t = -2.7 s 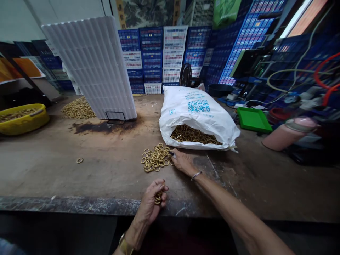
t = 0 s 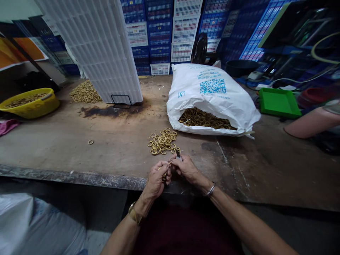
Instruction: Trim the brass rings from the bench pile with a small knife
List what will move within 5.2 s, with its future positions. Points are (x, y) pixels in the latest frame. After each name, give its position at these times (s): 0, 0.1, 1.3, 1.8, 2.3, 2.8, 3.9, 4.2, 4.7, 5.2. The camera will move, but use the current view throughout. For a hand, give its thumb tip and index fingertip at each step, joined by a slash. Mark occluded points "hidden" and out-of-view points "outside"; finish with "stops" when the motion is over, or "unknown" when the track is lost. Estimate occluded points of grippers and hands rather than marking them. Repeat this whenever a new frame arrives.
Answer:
small knife: (178, 155) (181, 157) (186, 157) (181, 160) (178, 159) (181, 159) (178, 170) (184, 160) (177, 155) (182, 156)
first handful of brass rings: (165, 177) (165, 178) (162, 178) (162, 176) (162, 167) (163, 170) (164, 172) (173, 199) hidden hidden
brass ring: hidden hidden (180, 160) (177, 157) (169, 161) (173, 164) (174, 167) (186, 200) hidden hidden
left hand: (169, 164)/(169, 167) (169, 164)/(168, 167) (166, 164)/(166, 169) (165, 164)/(164, 167) (171, 162)/(172, 167) (173, 164)/(174, 167) (174, 167)/(173, 173) (185, 200)/(182, 209) (171, 198)/(169, 205) unknown
right hand: (171, 159)/(171, 162) (173, 160)/(172, 163) (183, 159)/(184, 157) (182, 162)/(180, 160) (171, 159)/(173, 163) (173, 160)/(175, 163) (177, 172)/(176, 177) (185, 162)/(181, 161) (178, 158)/(174, 151) (180, 158)/(178, 157)

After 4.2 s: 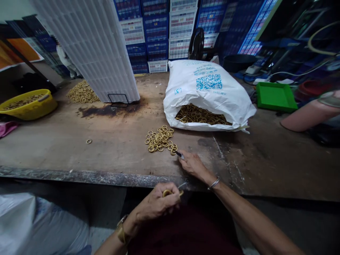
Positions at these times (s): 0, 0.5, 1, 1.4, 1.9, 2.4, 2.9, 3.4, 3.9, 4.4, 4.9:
small knife: (180, 156) (173, 151) (178, 152) (181, 156) (181, 157) (181, 155) (173, 164) (179, 153) stops
brass ring: hidden hidden (173, 154) (172, 158) (172, 157) (172, 159) (169, 159) stops
left hand: (179, 194)/(176, 202) (168, 193)/(166, 200) unknown
right hand: (181, 157)/(178, 157) (174, 154)/(170, 148) (176, 155)/(175, 153) (175, 157)/(175, 157) (174, 157)/(175, 158) (175, 155)/(175, 157) (176, 166)/(173, 165) (173, 157)/(171, 161) (171, 158)/(172, 159) stops

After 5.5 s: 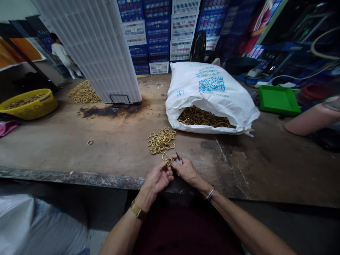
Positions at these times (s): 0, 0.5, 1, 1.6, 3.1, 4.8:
small knife: (178, 159) (180, 157) (181, 158) (179, 159) (167, 155) (179, 157)
second handful of brass rings: (168, 164) (170, 166) (171, 167) (170, 166) (162, 178) hidden
brass ring: (165, 157) (165, 157) (165, 157) (165, 157) (159, 161) hidden
left hand: (167, 160)/(170, 162) (168, 160)/(172, 163) (169, 162)/(172, 163) (172, 163)/(171, 163) (162, 174)/(166, 170) (175, 161)/(174, 167)

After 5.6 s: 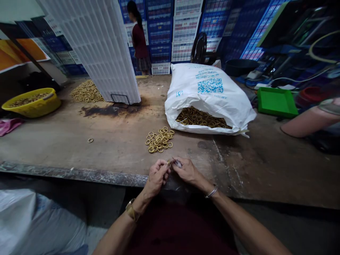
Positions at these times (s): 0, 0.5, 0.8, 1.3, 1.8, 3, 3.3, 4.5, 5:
small knife: (177, 164) (173, 167) (175, 145) (173, 141) (175, 159) (176, 156) (177, 161) (172, 150) (183, 151)
second handful of brass rings: hidden hidden (164, 182) (160, 175) (163, 176) (163, 177) (162, 177) (158, 175) (161, 164)
brass ring: hidden hidden hidden hidden hidden hidden hidden (166, 149) (175, 158)
left hand: (169, 164)/(168, 167) (171, 167)/(169, 172) (169, 168)/(169, 174) (162, 165)/(164, 167) (167, 161)/(167, 165) (166, 162)/(167, 167) (165, 162)/(166, 166) (160, 163)/(161, 166) (170, 160)/(169, 156)
right hand: (173, 164)/(172, 167) (176, 168)/(172, 169) (175, 148)/(175, 147) (174, 145)/(173, 143) (168, 160)/(169, 163) (168, 161)/(169, 165) (172, 164)/(171, 166) (171, 151)/(169, 153) (174, 156)/(175, 155)

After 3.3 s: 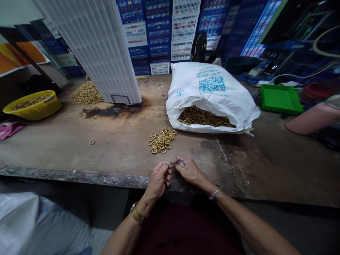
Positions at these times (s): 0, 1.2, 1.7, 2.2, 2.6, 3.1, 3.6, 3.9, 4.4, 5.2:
small knife: (180, 162) (175, 150) (186, 151) (181, 156) (180, 157) (182, 156) (175, 167) (177, 152) (171, 147) (174, 160)
second handful of brass rings: (166, 178) (162, 177) (164, 165) (166, 170) (167, 173) (168, 178) (168, 180) (168, 181) (164, 178) hidden
brass ring: hidden (169, 150) (179, 159) (176, 164) (173, 164) (173, 163) (170, 164) (173, 166) hidden hidden
brass ring: hidden hidden (170, 149) (170, 149) (170, 149) (170, 149) (170, 149) (170, 149) (169, 151) (173, 162)
left hand: (169, 163)/(170, 167) (164, 165)/(164, 167) (174, 161)/(173, 157) (175, 165)/(176, 162) (174, 164)/(174, 166) (171, 164)/(170, 167) (169, 164)/(168, 167) (171, 167)/(171, 172) (167, 166)/(168, 163) (171, 164)/(168, 166)
right hand: (176, 165)/(174, 167) (173, 151)/(172, 154) (178, 157)/(178, 156) (174, 163)/(175, 163) (172, 160)/(174, 164) (175, 160)/(175, 162) (175, 170)/(173, 172) (178, 155)/(176, 154) (173, 150)/(172, 147) (172, 163)/(170, 163)

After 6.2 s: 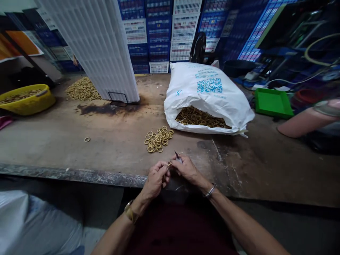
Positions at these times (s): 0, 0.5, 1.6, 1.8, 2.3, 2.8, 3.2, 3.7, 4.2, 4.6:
small knife: (178, 157) (171, 167) (167, 144) (170, 143) (176, 156) (177, 154) (176, 156) (177, 155) (170, 167) (173, 145)
brass ring: hidden hidden hidden (166, 143) (170, 158) (169, 163) (168, 162) (168, 162) (165, 164) hidden
left hand: (169, 165)/(168, 169) (166, 163)/(166, 167) (164, 168)/(163, 166) (163, 167)/(164, 162) (165, 159)/(162, 162) (167, 161)/(167, 165) (169, 163)/(169, 166) (167, 163)/(167, 166) (165, 162)/(165, 167) (165, 163)/(166, 171)
right hand: (171, 161)/(171, 163) (172, 170)/(170, 172) (168, 146)/(165, 145) (169, 146)/(167, 145) (170, 157)/(171, 159) (169, 159)/(170, 164) (168, 160)/(169, 162) (170, 160)/(169, 162) (172, 169)/(169, 170) (173, 149)/(171, 146)

